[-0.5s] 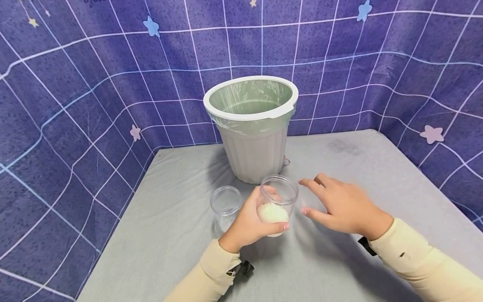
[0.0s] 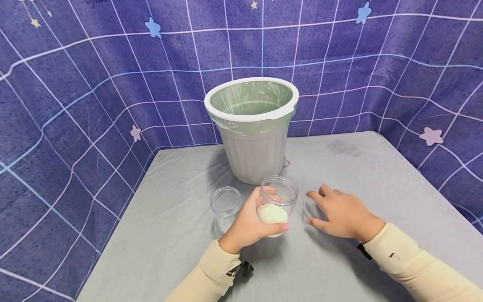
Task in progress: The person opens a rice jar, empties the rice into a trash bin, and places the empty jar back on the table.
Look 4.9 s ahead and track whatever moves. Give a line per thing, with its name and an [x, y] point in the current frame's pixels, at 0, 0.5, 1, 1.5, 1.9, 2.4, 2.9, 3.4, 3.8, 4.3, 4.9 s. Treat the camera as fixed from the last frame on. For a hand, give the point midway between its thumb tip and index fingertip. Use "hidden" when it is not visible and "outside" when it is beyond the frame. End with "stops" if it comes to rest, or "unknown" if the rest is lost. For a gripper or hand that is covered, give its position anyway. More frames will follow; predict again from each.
clear plastic rice jar: [276, 205] [276, 205] [277, 205] [277, 201] [273, 191] [262, 182] [251, 171] [241, 164] [235, 160] [234, 155] [230, 147]
left hand: [276, 209] [275, 208] [275, 208] [277, 205] [273, 196] [262, 188] [252, 178] [242, 172] [235, 167] [232, 162] [228, 154]
right hand: [302, 207] [305, 212] [305, 215] [305, 216] [304, 208] [298, 190] [297, 172] [293, 156] [290, 141] [288, 125] [291, 108]

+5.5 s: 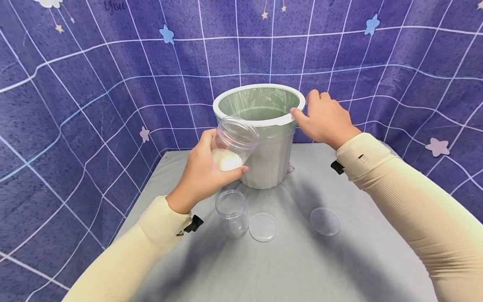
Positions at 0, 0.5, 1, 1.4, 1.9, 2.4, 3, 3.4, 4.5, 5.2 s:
clear plastic rice jar: [232, 145] [230, 141] [223, 135] [221, 133] [219, 133] [217, 128] [214, 116] [212, 108] [215, 97] [217, 86]
left hand: [229, 152] [227, 149] [220, 144] [218, 142] [214, 143] [212, 138] [210, 126] [206, 117] [210, 105] [209, 94]
right hand: [297, 106] [293, 102] [289, 99] [283, 94] [284, 96] [284, 101] [281, 111] stops

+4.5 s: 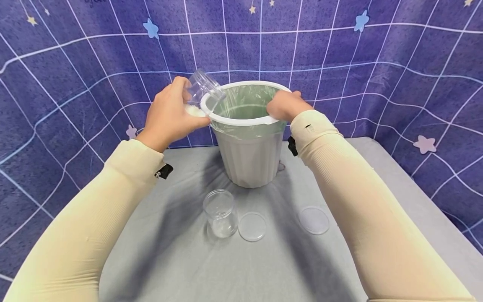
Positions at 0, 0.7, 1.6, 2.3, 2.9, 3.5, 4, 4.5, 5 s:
clear plastic rice jar: [201, 95] [202, 83] [200, 80] [197, 81] [196, 82] [197, 83] [198, 83] stops
left hand: [196, 103] [194, 92] [190, 86] [187, 86] [188, 87] [188, 87] [189, 83] [190, 79] [190, 78]

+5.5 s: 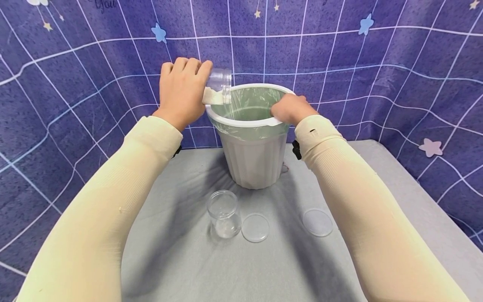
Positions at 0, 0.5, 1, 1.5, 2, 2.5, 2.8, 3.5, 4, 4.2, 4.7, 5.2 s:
clear plastic rice jar: [208, 86] [209, 86] [207, 85] [207, 84] [208, 84] [210, 83] [211, 83] [212, 84] [216, 85] [216, 84] stops

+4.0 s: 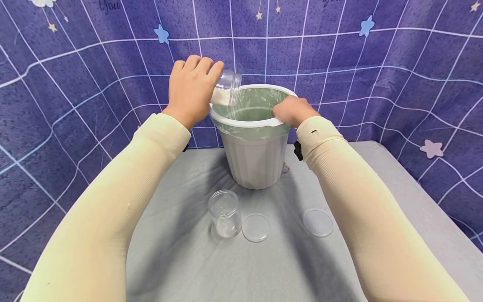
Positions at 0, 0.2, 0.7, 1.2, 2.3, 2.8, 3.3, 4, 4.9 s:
clear plastic rice jar: [217, 86] [218, 85] [217, 83] [220, 82] [221, 83] [224, 83] [226, 85] [229, 86] [231, 91]
left hand: [205, 78] [204, 78] [204, 76] [206, 74] [209, 70] [215, 67] [217, 70] [217, 67] [220, 73]

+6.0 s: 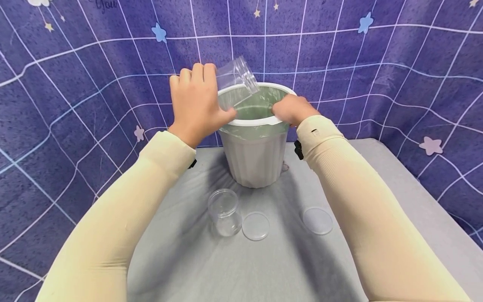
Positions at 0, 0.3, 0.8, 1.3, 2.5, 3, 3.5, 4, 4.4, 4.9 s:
clear plastic rice jar: [232, 85] [244, 93] [252, 115] [253, 141] [272, 183] [271, 188] [280, 197] [285, 202] [285, 204] [285, 207]
left hand: [216, 92] [227, 101] [236, 124] [241, 150] [266, 189] [266, 193] [275, 202] [283, 207] [283, 210] [283, 213]

